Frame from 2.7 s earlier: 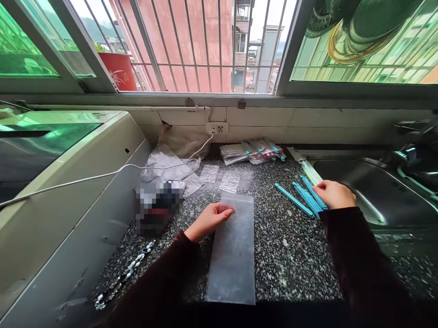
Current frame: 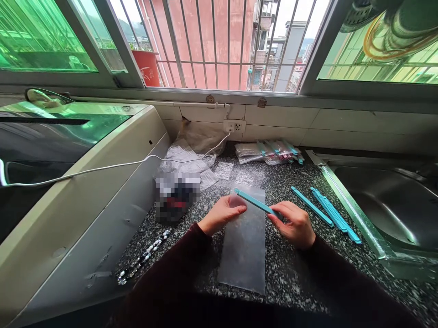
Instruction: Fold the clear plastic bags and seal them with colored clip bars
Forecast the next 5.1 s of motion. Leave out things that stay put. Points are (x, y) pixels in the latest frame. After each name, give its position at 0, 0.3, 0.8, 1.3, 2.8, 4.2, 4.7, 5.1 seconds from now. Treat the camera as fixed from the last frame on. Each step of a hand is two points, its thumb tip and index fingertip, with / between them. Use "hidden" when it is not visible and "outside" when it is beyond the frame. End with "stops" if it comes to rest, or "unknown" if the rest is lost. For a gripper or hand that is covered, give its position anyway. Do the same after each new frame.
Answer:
blue clip bar: (255, 202) (253, 203) (254, 207) (252, 207) (254, 209) (281, 204) (282, 208) (279, 208)
left hand: (249, 207)/(245, 208) (249, 209)/(248, 210) (232, 188)/(238, 204) (242, 194)/(239, 214) (234, 189)/(237, 209) (226, 183)/(233, 202) stops
right hand: (270, 214)/(267, 212) (271, 213)/(268, 210) (271, 213)/(268, 208) (272, 212)/(266, 207) (275, 213)/(267, 204) (285, 207)/(283, 200) (289, 207)/(283, 205) (277, 210)/(277, 205)

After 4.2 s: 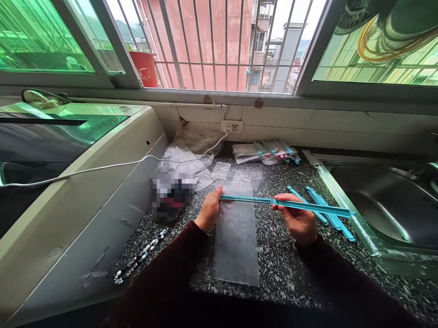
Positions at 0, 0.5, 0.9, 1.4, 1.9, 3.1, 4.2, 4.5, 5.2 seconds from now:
narrow clear zip bag: (236, 235) (237, 237) (237, 235) (236, 234) (236, 232) (245, 233) (243, 237) (243, 237) (244, 240)
blue clip bar: (274, 202) (276, 205) (273, 206) (271, 205) (271, 206) (283, 197) (273, 205) (271, 205) (256, 207)
left hand: (223, 182)/(229, 201) (222, 185)/(228, 201) (222, 183)/(228, 198) (225, 185)/(228, 200) (226, 186)/(229, 201) (240, 203)/(247, 200) (241, 200)/(231, 210) (242, 201)/(232, 210) (244, 203)/(243, 210)
right hand: (279, 206)/(278, 199) (283, 205)/(278, 204) (272, 209)/(272, 204) (270, 207)/(270, 204) (271, 207)/(270, 204) (280, 198)/(281, 196) (276, 210)/(276, 205) (276, 211)/(274, 204) (273, 212)/(269, 203)

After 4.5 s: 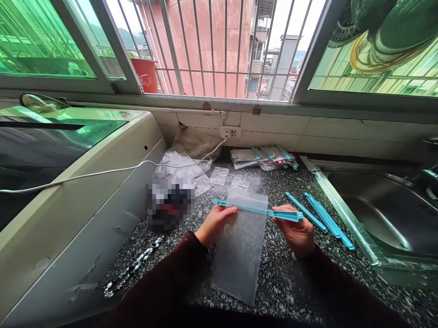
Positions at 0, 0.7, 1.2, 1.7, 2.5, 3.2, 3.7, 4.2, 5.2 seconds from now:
narrow clear zip bag: (241, 246) (242, 250) (244, 251) (244, 253) (241, 252) (238, 256) (239, 255) (239, 244) (240, 237)
blue clip bar: (269, 212) (254, 214) (248, 212) (248, 213) (249, 209) (246, 213) (247, 213) (252, 206) (237, 201)
left hand: (240, 208)/(230, 218) (242, 210)/(241, 218) (244, 215)/(243, 218) (244, 217)/(245, 217) (240, 210)/(236, 209) (240, 208)/(232, 214) (239, 208)/(231, 215) (244, 215)/(239, 221) (237, 206)/(241, 211)
right hand: (275, 218)/(272, 211) (271, 220)/(267, 210) (271, 219)/(267, 212) (268, 219)/(270, 202) (266, 219)/(270, 214) (262, 222)/(263, 220) (263, 222)/(263, 220) (267, 216)/(267, 215) (253, 232)/(256, 233)

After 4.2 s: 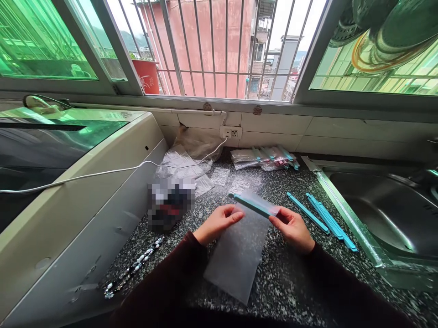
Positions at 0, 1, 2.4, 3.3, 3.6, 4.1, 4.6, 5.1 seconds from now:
narrow clear zip bag: (240, 244) (241, 238) (266, 196) (262, 153) stops
blue clip bar: (253, 206) (238, 201) (278, 171) (278, 157) (276, 155) hidden hidden hidden
left hand: (244, 215)/(240, 221) (238, 206)/(242, 211) (247, 205)/(245, 210) (246, 160)/(244, 161) (243, 158)/(240, 158) (237, 189)/(235, 187) (176, 215)/(161, 203) (175, 216)/(159, 198)
right hand: (268, 216)/(268, 215) (254, 233)/(257, 233) (293, 186)/(296, 187) (276, 157)/(280, 159) (275, 158)/(281, 161) (253, 165)/(255, 169) (209, 176)/(211, 178) (209, 174)/(210, 176)

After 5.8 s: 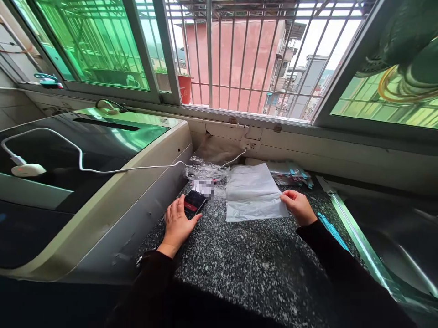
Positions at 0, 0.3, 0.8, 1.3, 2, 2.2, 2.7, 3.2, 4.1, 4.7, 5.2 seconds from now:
large translucent plastic bag: (254, 193) (261, 215) (270, 221) (287, 232) (262, 248) (260, 245) (253, 216) (257, 222) (257, 222) (263, 233) (264, 221)
left hand: (198, 212)/(184, 195) outside (230, 229)/(238, 214) (238, 228)/(253, 217) (241, 247)/(247, 243) (242, 247)/(244, 246) (238, 214)/(231, 204) (237, 226)/(231, 210) (245, 238)/(245, 241) (239, 229)/(241, 231) (245, 212)/(240, 208)
right hand: (279, 196)/(281, 200) (288, 217)/(291, 220) (304, 232)/(303, 237) (330, 242)/(337, 258) (295, 248)/(287, 238) (288, 244)/(282, 245) (285, 235)/(290, 248) (289, 234)/(294, 247) (289, 244)/(285, 244) (292, 243)/(287, 234) (290, 231)/(290, 231)

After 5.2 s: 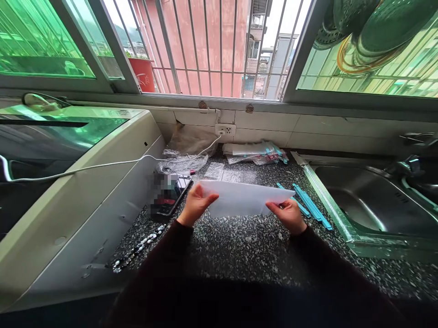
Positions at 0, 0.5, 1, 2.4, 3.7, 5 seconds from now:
large translucent plastic bag: (242, 199) (239, 198) (239, 204) (249, 234) (255, 232) (235, 227)
left hand: (219, 192)/(216, 191) (221, 196)/(219, 201) (220, 196)/(219, 195) (242, 218)/(249, 218) (254, 229)/(240, 239) (237, 197)/(237, 205)
right hand: (265, 202)/(267, 203) (262, 204)/(265, 208) (263, 205)/(266, 209) (272, 207)/(276, 214) (268, 195)/(274, 203) (242, 214)/(240, 216)

